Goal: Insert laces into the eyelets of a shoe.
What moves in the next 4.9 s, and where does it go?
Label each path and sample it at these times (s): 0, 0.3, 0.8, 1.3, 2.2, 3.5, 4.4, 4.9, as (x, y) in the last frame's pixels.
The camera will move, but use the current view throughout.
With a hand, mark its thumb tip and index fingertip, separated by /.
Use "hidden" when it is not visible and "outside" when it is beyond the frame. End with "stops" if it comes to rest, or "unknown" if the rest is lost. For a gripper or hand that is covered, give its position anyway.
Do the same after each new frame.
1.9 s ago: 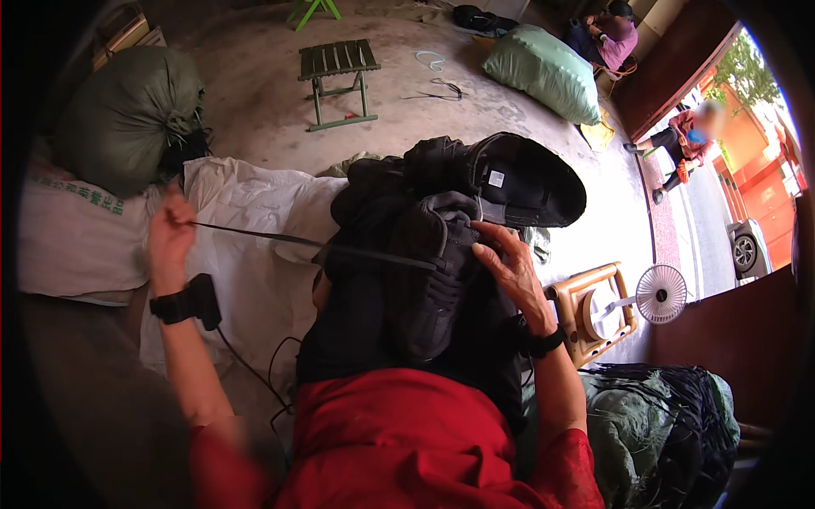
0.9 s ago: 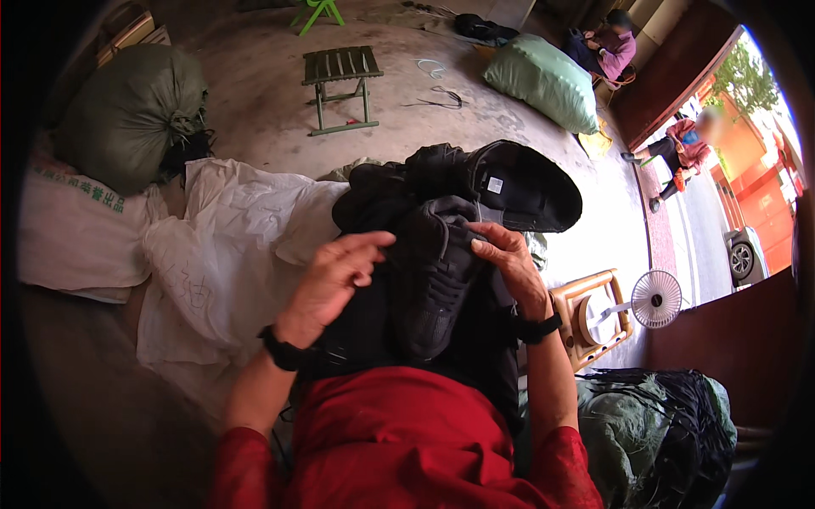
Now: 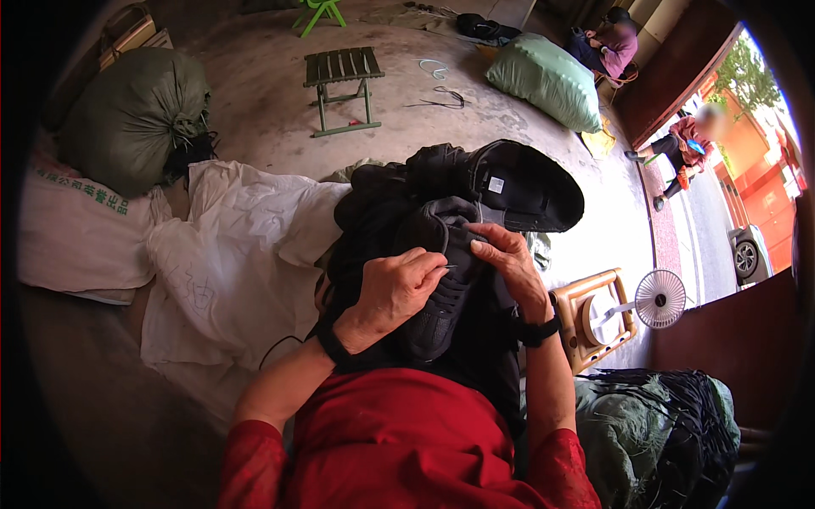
left hand: (441, 271)/(438, 264) (447, 269)/(449, 263) (431, 266)/(429, 270) (438, 277)/(444, 273) (445, 273)/(456, 196) (374, 230)/(376, 226) (172, 161)/(177, 153) (396, 242)/(398, 238)
right hand: (472, 245)/(465, 230) (472, 247)/(465, 232) (469, 251)/(463, 235) (472, 251)/(465, 236) (459, 291)/(472, 286) (530, 284)/(513, 280) (644, 343)/(643, 340) (500, 282)/(495, 282)

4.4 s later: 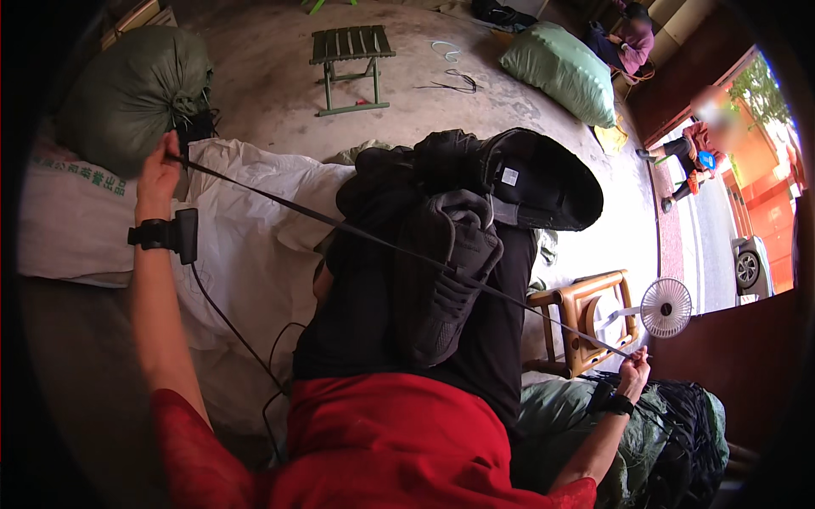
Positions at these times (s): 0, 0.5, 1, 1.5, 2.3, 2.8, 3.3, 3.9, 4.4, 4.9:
black shoelace: (446, 270) (453, 272) (456, 273) (456, 272) (461, 273) (465, 278) (457, 274) (496, 247) (564, 273) (491, 277)
left hand: (173, 138)/(178, 130) (406, 234)/(407, 230) (419, 261)/(416, 254) (418, 263)/(419, 257) (438, 258)/(436, 258) (438, 264)/(437, 260) (437, 261)/(445, 256) (486, 284)/(492, 281) (480, 287)/(509, 254) (444, 273)/(429, 257)
right hand: (645, 352)/(645, 349) (511, 283)/(506, 283) (494, 285)/(494, 284) (490, 284)/(496, 283) (486, 282)/(491, 285) (498, 285)/(504, 265) (487, 288)/(486, 278) (524, 239)/(516, 236) (745, 280)/(738, 273) (560, 268)/(551, 271)

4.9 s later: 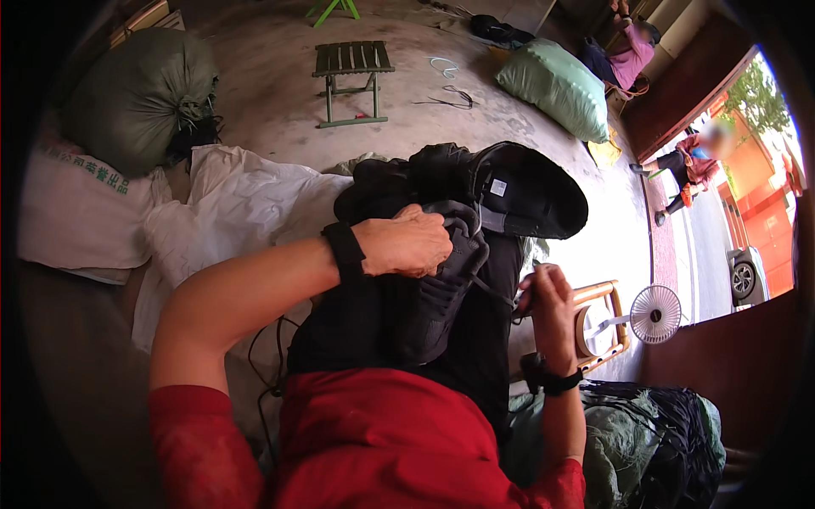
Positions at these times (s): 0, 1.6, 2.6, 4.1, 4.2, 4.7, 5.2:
black shoelace: (478, 280) (471, 264) (453, 270) (458, 273) (459, 272) (481, 251) (592, 263)
left hand: (433, 276)/(419, 261) (370, 147)/(382, 158) (415, 253)/(413, 253) (434, 263)/(433, 248) (435, 266)/(436, 251) (465, 279)/(474, 275) (483, 291)/(516, 260)
right hand: (545, 271)/(536, 274) (716, 292)/(720, 271) (487, 276)/(493, 280) (479, 287)/(485, 269) (475, 287)/(483, 275) (490, 257)/(483, 260) (748, 232)/(743, 226)

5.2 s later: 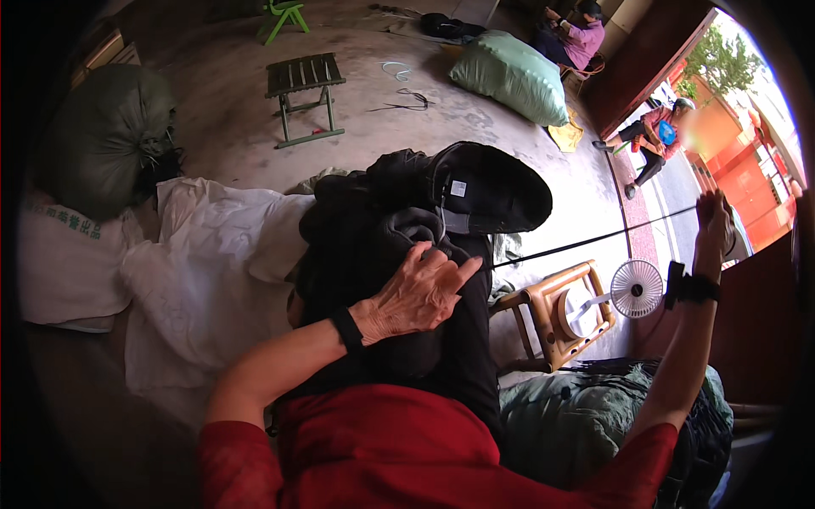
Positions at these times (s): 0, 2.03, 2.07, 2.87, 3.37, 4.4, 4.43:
black shoelace: (560, 248) (588, 266) (588, 264) (407, 256) (398, 261) (574, 294) (575, 292)
left hand: (451, 296)/(479, 261) (448, 291)/(456, 268) (452, 292)/(460, 267) (382, 271)/(400, 248) (379, 265)/(387, 249) (484, 293)/(499, 262) (484, 277)/(498, 245)
right hand: (717, 194)/(711, 190) (759, 234)/(753, 216) (756, 237)/(750, 219) (409, 269)/(405, 262) (408, 270)/(405, 262) (742, 271)/(741, 242) (735, 273)/(732, 245)

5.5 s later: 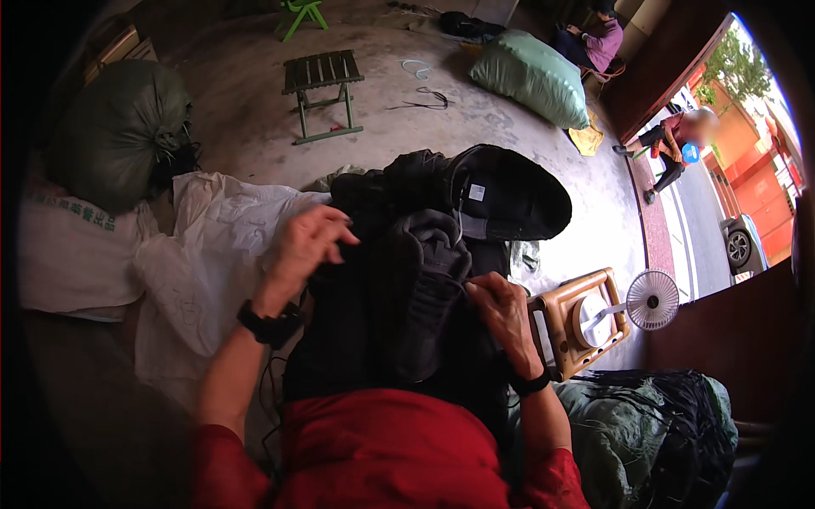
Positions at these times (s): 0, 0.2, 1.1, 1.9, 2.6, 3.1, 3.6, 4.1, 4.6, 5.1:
black shoelace: (439, 276) (440, 279) (430, 279) (436, 282) (452, 284) (436, 288) (459, 258) (556, 239) (474, 271) (413, 258)
left hand: (337, 221)/(344, 214) (397, 256)/(401, 252) (401, 258)/(400, 259) (405, 260)/(400, 256) (415, 272)/(418, 270) (398, 274)/(401, 263) (443, 287)/(454, 278) (464, 283)/(483, 269) (430, 324)/(463, 315) (397, 271)/(410, 243)
right hand: (472, 287)/(470, 284) (471, 285)/(471, 289) (462, 282)/(469, 288) (462, 280)/(469, 287) (460, 282)/(468, 285) (465, 291)/(469, 272) (464, 269)/(462, 270) (673, 166)/(656, 158) (553, 249)/(551, 237) (429, 268)/(420, 260)

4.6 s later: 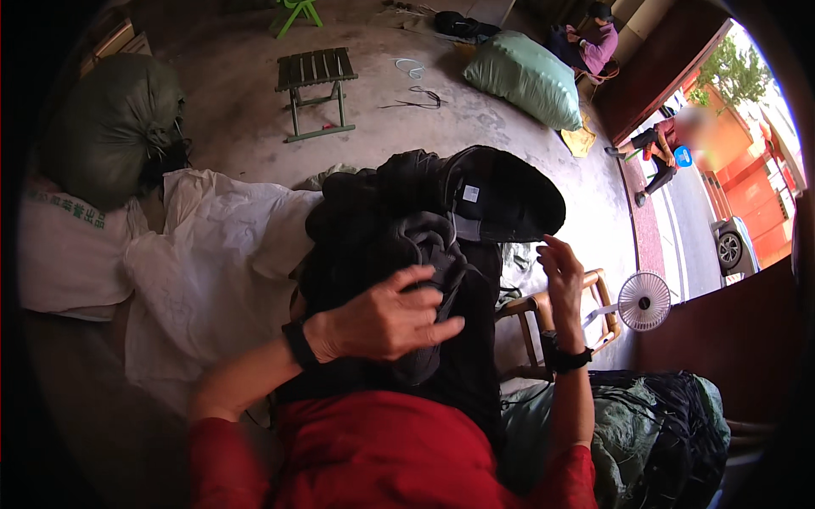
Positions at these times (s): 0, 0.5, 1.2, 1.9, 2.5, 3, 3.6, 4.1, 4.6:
black shoe upper with grey lining: (423, 293) (406, 298) (422, 295) (435, 296) (424, 306) (427, 309) (417, 306) (419, 297) (414, 301)
black shoelace: (469, 272) (407, 259) (465, 281) (437, 268) stops
black shoe upper with white label: (495, 195) (495, 195) (495, 195) (492, 195) (481, 201) (486, 204) (477, 195) (480, 189) (469, 191)
left hand: (424, 326)/(457, 316) (391, 273)/(404, 244) (393, 283)/(414, 237) (440, 197)/(429, 167) (409, 207)/(408, 168) (446, 245)/(428, 245) (420, 262)/(417, 246) (425, 230)/(419, 238) (420, 228)/(425, 226)
right hand: (545, 251)/(544, 238) (423, 269)/(414, 262) (536, 283)/(540, 269) (456, 371)/(445, 345) (556, 180)/(558, 175) (556, 191)/(581, 168) (505, 161)/(498, 152) (488, 142)/(486, 139) (482, 152)/(482, 144)

